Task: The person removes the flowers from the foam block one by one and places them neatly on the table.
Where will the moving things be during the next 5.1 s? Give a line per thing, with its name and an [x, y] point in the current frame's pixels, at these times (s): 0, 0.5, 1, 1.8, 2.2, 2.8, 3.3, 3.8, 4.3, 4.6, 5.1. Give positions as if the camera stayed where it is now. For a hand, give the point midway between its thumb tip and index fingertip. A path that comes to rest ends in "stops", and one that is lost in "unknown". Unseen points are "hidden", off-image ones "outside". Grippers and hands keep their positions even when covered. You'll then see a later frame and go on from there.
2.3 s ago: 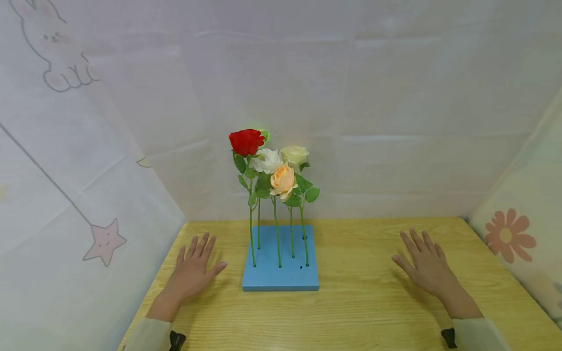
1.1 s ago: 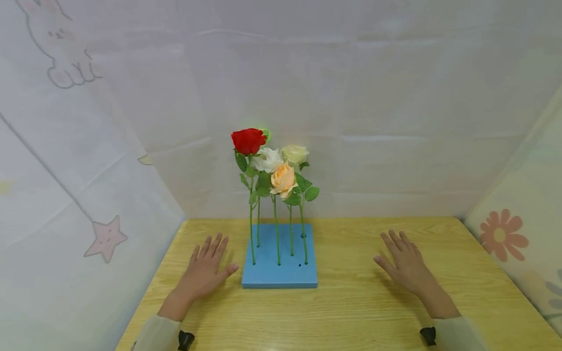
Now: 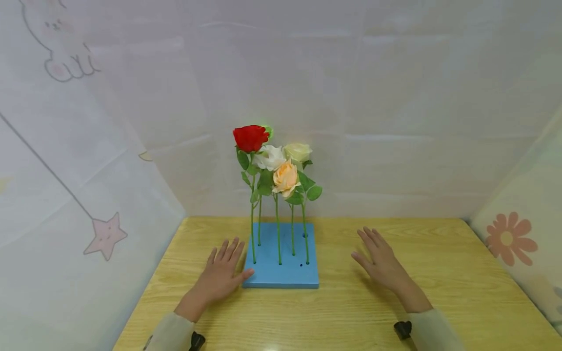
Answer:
right hand: [348, 241] [338, 236] [328, 233] [316, 228] [310, 227] [300, 228] [297, 227] stops

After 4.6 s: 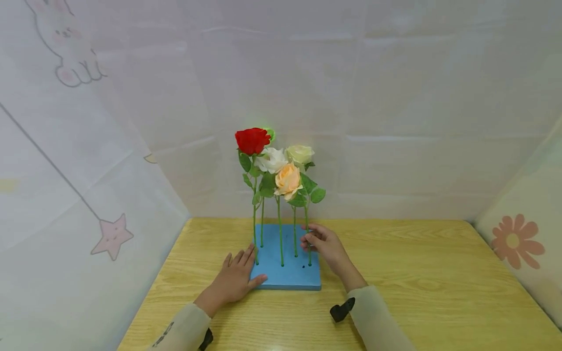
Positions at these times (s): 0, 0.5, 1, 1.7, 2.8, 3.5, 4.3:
peach rose: [306, 208] [309, 205] [314, 200] [325, 198] [354, 201] [377, 208] [410, 217]
right hand: [297, 230] [297, 228] [300, 223] [311, 222] [342, 226] [363, 233] [394, 242]

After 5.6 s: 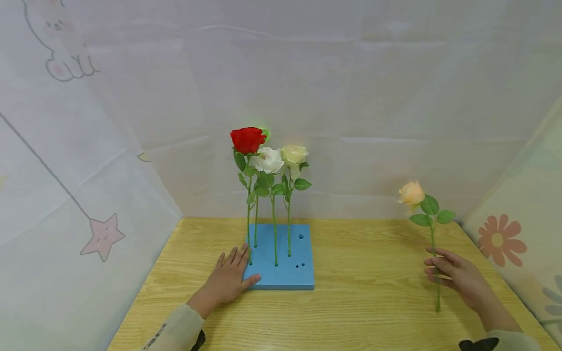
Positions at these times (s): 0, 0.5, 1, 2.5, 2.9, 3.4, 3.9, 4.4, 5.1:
peach rose: [432, 229] [441, 233] [445, 235] [438, 247] stops
right hand: [422, 253] [435, 255] [440, 257] unknown

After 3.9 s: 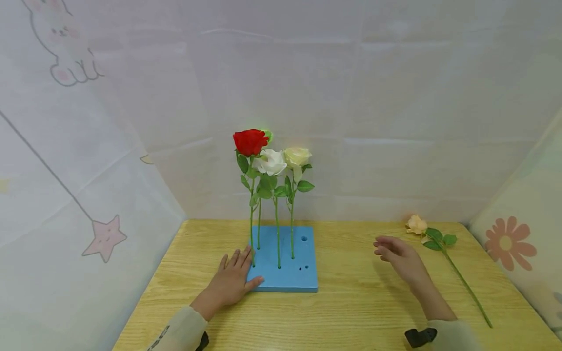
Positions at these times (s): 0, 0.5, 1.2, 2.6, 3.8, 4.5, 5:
right hand: [370, 243] [350, 242] [330, 237] [307, 236] [286, 233] [275, 231] [269, 230]

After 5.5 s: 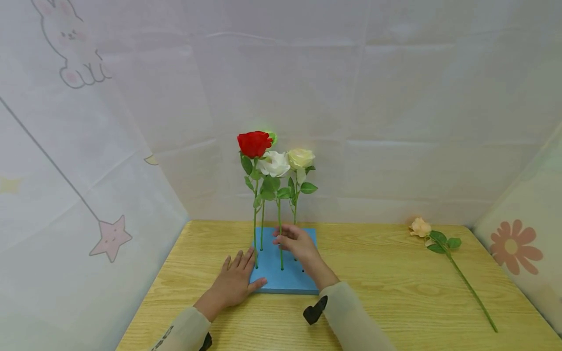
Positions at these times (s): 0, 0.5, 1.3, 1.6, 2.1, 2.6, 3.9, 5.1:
white rose: [279, 205] [280, 205] [288, 198] [292, 197] [304, 199] [317, 201] [352, 206] [388, 216]
right hand: [268, 232] [268, 233] [274, 224] [278, 223] [290, 225] [302, 228] [339, 237] [374, 247]

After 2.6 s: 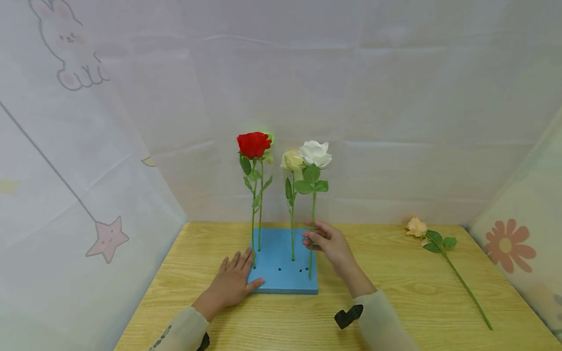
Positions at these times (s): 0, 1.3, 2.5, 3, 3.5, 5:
white rose: [314, 201] [349, 206] [384, 216] [400, 219] [414, 225] [429, 240]
right hand: [299, 228] [336, 236] [370, 246] [388, 250] [404, 256] [428, 267]

